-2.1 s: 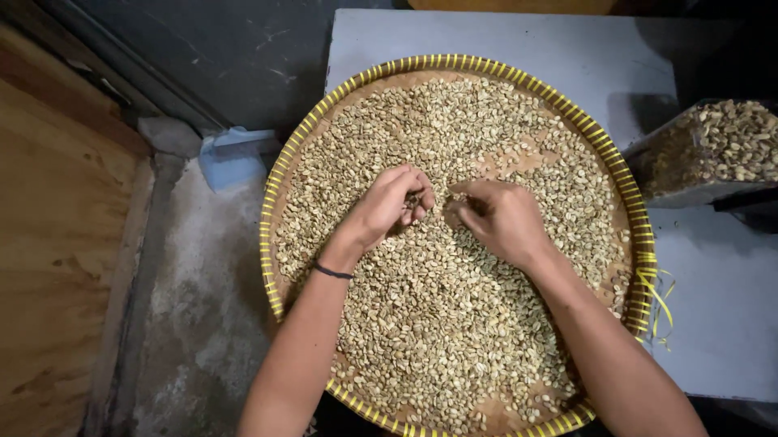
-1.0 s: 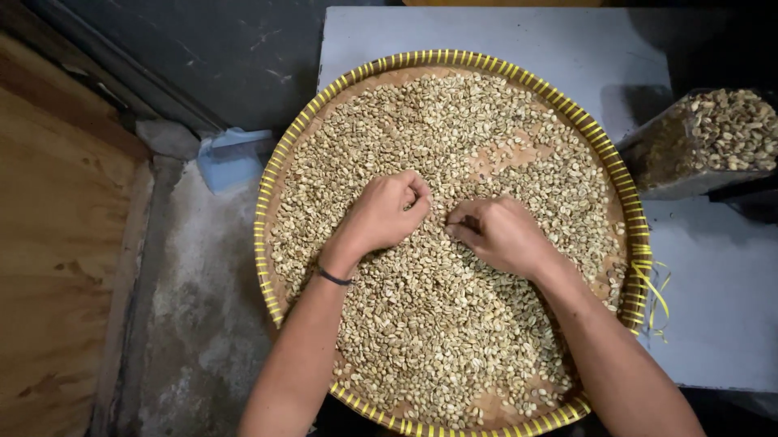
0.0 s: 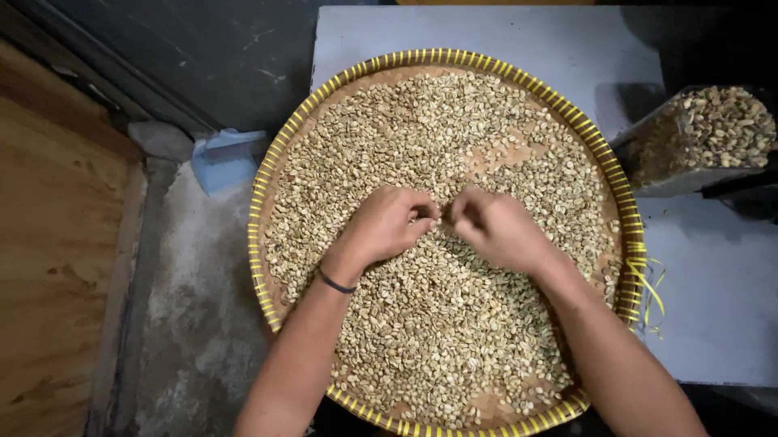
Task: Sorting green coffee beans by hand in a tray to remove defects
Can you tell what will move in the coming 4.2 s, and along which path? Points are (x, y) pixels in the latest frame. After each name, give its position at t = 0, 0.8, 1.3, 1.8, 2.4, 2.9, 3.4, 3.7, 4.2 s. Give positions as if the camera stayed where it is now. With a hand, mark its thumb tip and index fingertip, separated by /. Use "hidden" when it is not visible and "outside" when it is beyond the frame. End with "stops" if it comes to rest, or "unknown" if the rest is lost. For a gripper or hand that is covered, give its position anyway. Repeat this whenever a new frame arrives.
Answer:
handful of defective coffee beans: (415, 215) (392, 185) (403, 206) (400, 210) (398, 213) (406, 219) (402, 198) (420, 214) hidden
left hand: (425, 232)/(431, 231) (397, 159)/(406, 174) (413, 222)/(420, 212) (407, 180)/(412, 187) (414, 228)/(420, 225) (419, 231)/(423, 231) (416, 180)/(423, 187) (433, 230)/(438, 228) (441, 217)/(435, 226)
right hand: (456, 233)/(455, 228) (438, 217)/(431, 217) (443, 231)/(451, 226) (468, 195)/(453, 193) (448, 212)/(443, 213) (472, 228)/(460, 236) (477, 203)/(468, 205) (492, 203)/(482, 208) (469, 229)/(462, 224)

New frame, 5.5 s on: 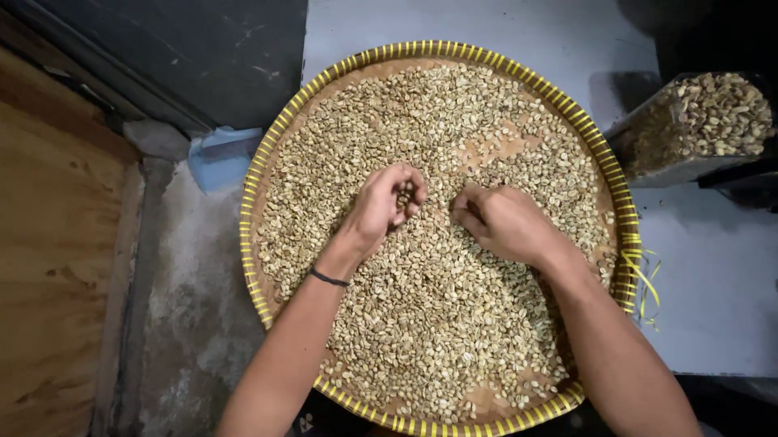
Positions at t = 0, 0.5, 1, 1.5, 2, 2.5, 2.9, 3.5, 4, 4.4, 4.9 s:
handful of defective coffee beans: (404, 195) (406, 209) (409, 222) (413, 237) (401, 217) (398, 214) (398, 214) (393, 211) (378, 202) (367, 195) hidden
left hand: (408, 169)/(421, 182) (432, 205)/(433, 208) (456, 242)/(429, 230) (425, 261)/(427, 254) (415, 230)/(426, 224) (410, 223)/(413, 222) (407, 230)/(416, 225) (400, 224)/(417, 222) (408, 229)/(412, 231) (384, 167)/(389, 183) (404, 194)/(406, 205)
right hand: (457, 223)/(460, 216) (472, 240)/(467, 232) (475, 219)/(478, 208) (477, 197)/(470, 188) (445, 226)/(435, 225) (443, 236)/(435, 233) (465, 215)/(454, 208) (463, 250)/(461, 244) (466, 209)/(466, 204) (431, 221)/(419, 224) (423, 223)/(422, 222)

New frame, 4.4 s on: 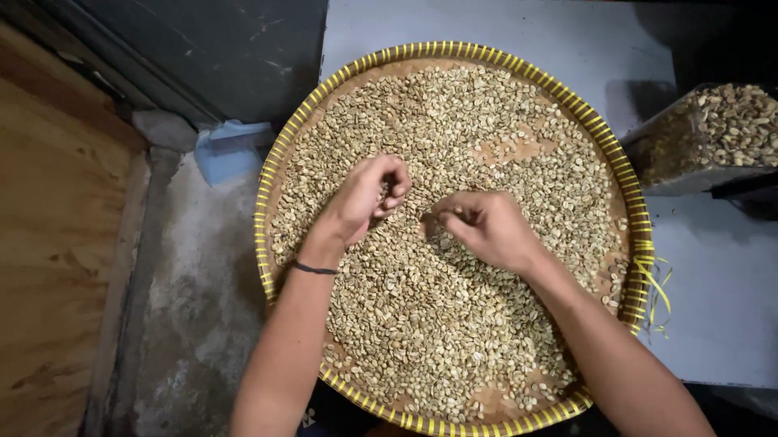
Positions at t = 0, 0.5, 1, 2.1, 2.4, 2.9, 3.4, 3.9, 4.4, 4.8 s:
handful of defective coffee beans: (384, 191) hidden hidden (426, 205) (433, 213) (432, 214) (431, 214) (431, 215) (447, 208) (517, 183)
left hand: (402, 163)/(406, 180) (422, 190)/(422, 202) (469, 262)/(477, 258) (438, 188)/(439, 198) (450, 221)/(449, 230) (441, 235)/(436, 239) (440, 235)/(434, 235) (445, 191)/(448, 205) (429, 168)/(452, 178) (547, 223)/(548, 168)
right hand: (447, 219)/(434, 222) (436, 221)/(436, 220) (503, 199)/(494, 206) (482, 252)/(475, 243) (495, 221)/(485, 225) (497, 216)/(491, 229) (481, 246)/(470, 237) (533, 210)/(513, 232) (494, 201)/(476, 212) (471, 197)/(465, 209)

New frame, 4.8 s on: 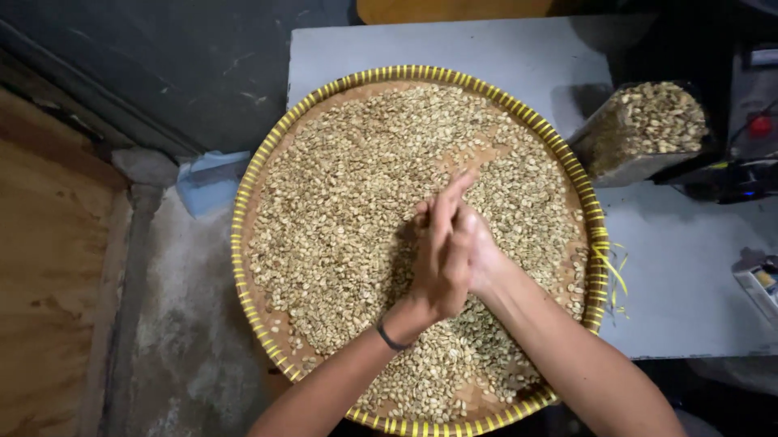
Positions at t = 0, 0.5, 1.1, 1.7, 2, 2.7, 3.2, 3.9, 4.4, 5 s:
handful of defective coffee beans: (465, 185) (544, 148) (644, 102) hidden hidden hidden hidden hidden hidden hidden
left hand: (475, 214)/(481, 167) (486, 219)/(469, 174) (482, 241)/(465, 199) (444, 246)/(446, 201) (384, 197)/(359, 157) (374, 193)/(362, 160) (368, 197)/(359, 162) (393, 212)/(377, 174) (401, 228)/(378, 186) (415, 246)/(390, 194)
right hand: (429, 203)/(424, 214) (569, 127)/(571, 175) (655, 98)/(649, 91) (493, 196)/(523, 167) (435, 190)/(472, 152) (368, 294)/(384, 227) (456, 175)/(438, 173) (411, 183)/(404, 144) (397, 211)/(393, 169) (413, 250)/(413, 208)

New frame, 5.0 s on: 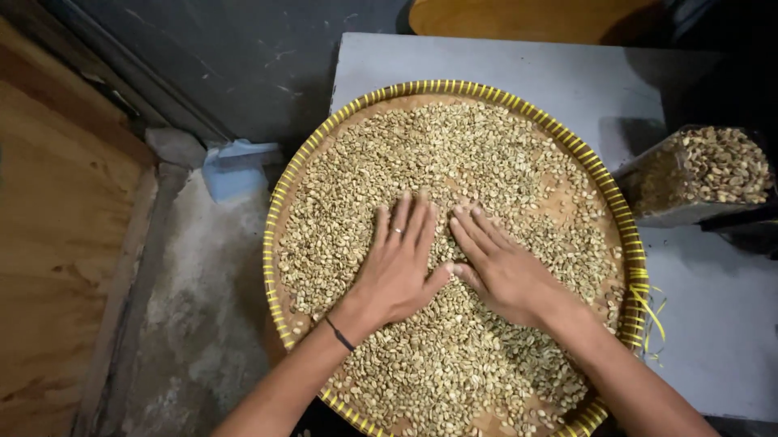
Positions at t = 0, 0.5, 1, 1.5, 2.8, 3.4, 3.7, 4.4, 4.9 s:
left hand: (453, 263)/(432, 207) (465, 267)/(453, 217) (400, 205)/(414, 203) (404, 206)/(404, 204) (409, 213)/(415, 207) (400, 188)/(408, 198) (405, 195)/(409, 195) (412, 180)/(414, 188) (404, 174)/(404, 189)
right hand: (450, 267)/(452, 224) (490, 244)/(476, 226) (444, 216)/(440, 206) (462, 214)/(462, 211) (470, 202)/(466, 198) (437, 207)/(428, 199) (437, 214)/(437, 207) (468, 185)/(471, 181) (432, 207)/(430, 200)

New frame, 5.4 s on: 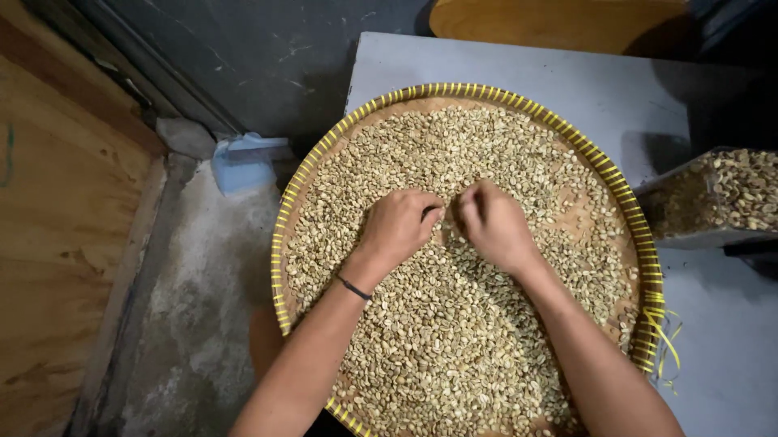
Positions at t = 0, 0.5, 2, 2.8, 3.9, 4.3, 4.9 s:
left hand: (433, 217)/(439, 214) (414, 179)/(423, 203) (442, 235)/(441, 242) (418, 231)/(421, 230) (422, 232)/(422, 233) (437, 237)/(445, 231) (413, 201)/(415, 211)
right hand: (461, 210)/(459, 210) (471, 224)/(462, 221) (460, 259)/(454, 265) (480, 227)/(475, 223) (455, 212)/(457, 218) (496, 196)/(494, 196) (452, 232)/(446, 225)

